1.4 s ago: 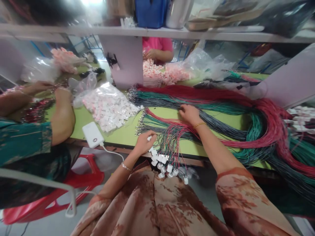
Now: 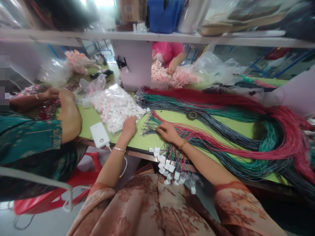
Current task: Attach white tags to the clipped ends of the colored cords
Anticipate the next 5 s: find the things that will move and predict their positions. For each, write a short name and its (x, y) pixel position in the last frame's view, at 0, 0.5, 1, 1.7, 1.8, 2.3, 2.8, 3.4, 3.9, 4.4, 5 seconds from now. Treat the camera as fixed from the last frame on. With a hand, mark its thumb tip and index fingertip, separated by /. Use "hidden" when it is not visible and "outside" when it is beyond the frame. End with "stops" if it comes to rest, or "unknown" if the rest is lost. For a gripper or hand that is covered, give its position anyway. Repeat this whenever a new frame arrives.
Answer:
white plastic tag: hidden (145, 121) (148, 124) (150, 126) (147, 123) (150, 125) (150, 125) (148, 125) (150, 126) stops
left hand: (134, 123)/(137, 121) (145, 121)/(143, 120) (147, 123)/(148, 121) (150, 124)/(149, 123) (146, 122)/(146, 121) (150, 124)/(150, 121) (150, 124)/(149, 123) (148, 123)/(148, 122) (151, 125)/(149, 124) stops
right hand: (158, 129)/(157, 131) (149, 126)/(150, 126) (152, 128)/(154, 131) (154, 129)/(155, 132) (155, 129)/(156, 132) (155, 130)/(157, 133) (154, 129)/(156, 132) (155, 129)/(156, 131) (153, 128)/(154, 131) (156, 123)/(157, 125) (161, 121)/(162, 122)

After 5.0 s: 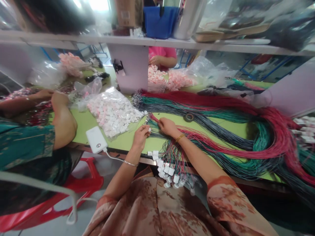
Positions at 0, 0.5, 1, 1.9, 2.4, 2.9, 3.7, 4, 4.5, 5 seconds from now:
right hand: (159, 123)/(160, 125) (149, 119)/(151, 121) (155, 132)/(156, 132) (156, 120)/(158, 122) (160, 116)/(160, 118) (152, 123)/(153, 125) (153, 132)/(155, 135) stops

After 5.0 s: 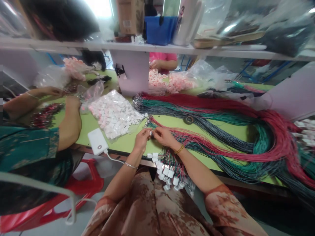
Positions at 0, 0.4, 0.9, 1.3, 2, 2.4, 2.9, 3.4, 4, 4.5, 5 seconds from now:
white plastic tag: hidden hidden hidden hidden (147, 126) (150, 127) (150, 132) stops
left hand: (152, 131)/(152, 130) (154, 134)/(155, 133) (148, 131)/(151, 132) (129, 126)/(132, 124) (147, 127)/(146, 123) (152, 128)/(151, 126) (152, 133)/(151, 131) (152, 131)/(151, 130) stops
right hand: (154, 134)/(156, 137) (156, 131)/(157, 134) (154, 135)/(153, 136) (153, 137)/(153, 137) (153, 131)/(153, 133) (155, 131)/(157, 133) (153, 134)/(154, 138) (158, 126)/(158, 127) (159, 125)/(160, 128) (151, 124)/(153, 126) (156, 133)/(157, 135)

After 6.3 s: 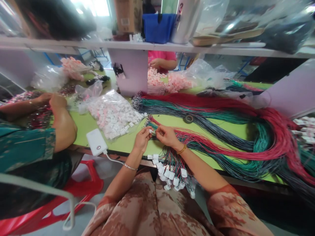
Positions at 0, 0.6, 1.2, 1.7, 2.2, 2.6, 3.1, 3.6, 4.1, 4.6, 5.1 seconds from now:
white plastic tag: (150, 131) (152, 130) (152, 129) (152, 130) (151, 129) (153, 129) (153, 131) (183, 173) hidden hidden hidden
white plastic tag: hidden hidden hidden hidden hidden hidden hidden hidden hidden (137, 124) (149, 130)
left hand: (151, 129)/(151, 128) (153, 129)/(153, 128) (154, 127)/(154, 126) (153, 128)/(153, 127) (152, 128)/(151, 127) (154, 128)/(153, 127) (155, 129)/(154, 128) (182, 172)/(186, 171) (135, 124)/(135, 126) (139, 127)/(140, 123) (149, 129)/(150, 127)
right hand: (157, 134)/(157, 135) (154, 132)/(156, 136) (158, 122)/(159, 124) (154, 115)/(154, 116) (157, 129)/(158, 130) (157, 130)/(158, 132) (155, 131)/(156, 133) (154, 134)/(156, 135) (154, 136)/(154, 137) (151, 133)/(151, 134) (155, 133)/(155, 135)

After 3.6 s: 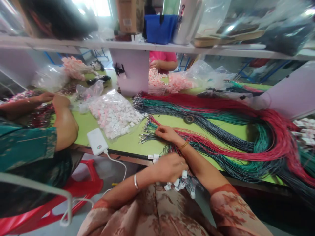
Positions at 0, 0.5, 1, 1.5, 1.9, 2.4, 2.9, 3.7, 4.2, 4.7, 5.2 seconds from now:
white plastic tag: hidden hidden (138, 124) (150, 130) (151, 132) (149, 137) (151, 133) (153, 132) (154, 131) (155, 131) (153, 130)
left hand: (182, 172)/(187, 171) (135, 124)/(135, 126) (140, 127)/(141, 123) (150, 129)/(150, 127) (154, 132)/(153, 130) (152, 136)/(150, 135) (154, 133)/(153, 131) (154, 131)/(152, 130) (155, 129)/(153, 129) (157, 130)/(154, 129) (154, 128)/(152, 127)
right hand: (155, 134)/(157, 135) (155, 136)/(155, 137) (152, 133)/(152, 134) (155, 133)/(156, 135) (154, 133)/(156, 136) (156, 129)/(156, 130) (159, 124)/(159, 126) (155, 126)/(158, 128) (157, 129)/(162, 133) (157, 132)/(159, 134) (154, 120)/(155, 122)

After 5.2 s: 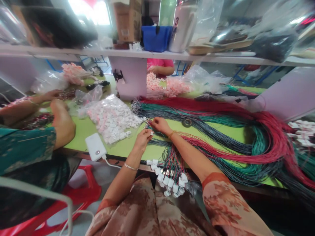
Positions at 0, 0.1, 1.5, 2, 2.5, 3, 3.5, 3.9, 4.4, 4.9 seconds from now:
white plastic tag: (151, 134) (151, 134) (155, 136) (186, 180) hidden hidden hidden hidden hidden hidden
white plastic tag: hidden hidden hidden hidden hidden (142, 133) (150, 135) (151, 139) (150, 141) (151, 140)
left hand: (152, 132)/(151, 132) (153, 132)/(151, 132) (157, 134)/(155, 133) (186, 184)/(189, 182) (128, 134)/(130, 134) (142, 133)/(142, 132) (151, 135)/(151, 133) (153, 137)/(152, 137) (152, 140)/(151, 139) (153, 138)/(153, 137)
right hand: (152, 124)/(153, 126) (154, 122)/(155, 124) (157, 135)/(159, 138) (155, 139)/(156, 140) (155, 139)/(155, 141) (153, 136)/(153, 137) (155, 139)/(156, 140) (155, 141)/(156, 144) (155, 129)/(155, 131) (155, 126)/(156, 127)

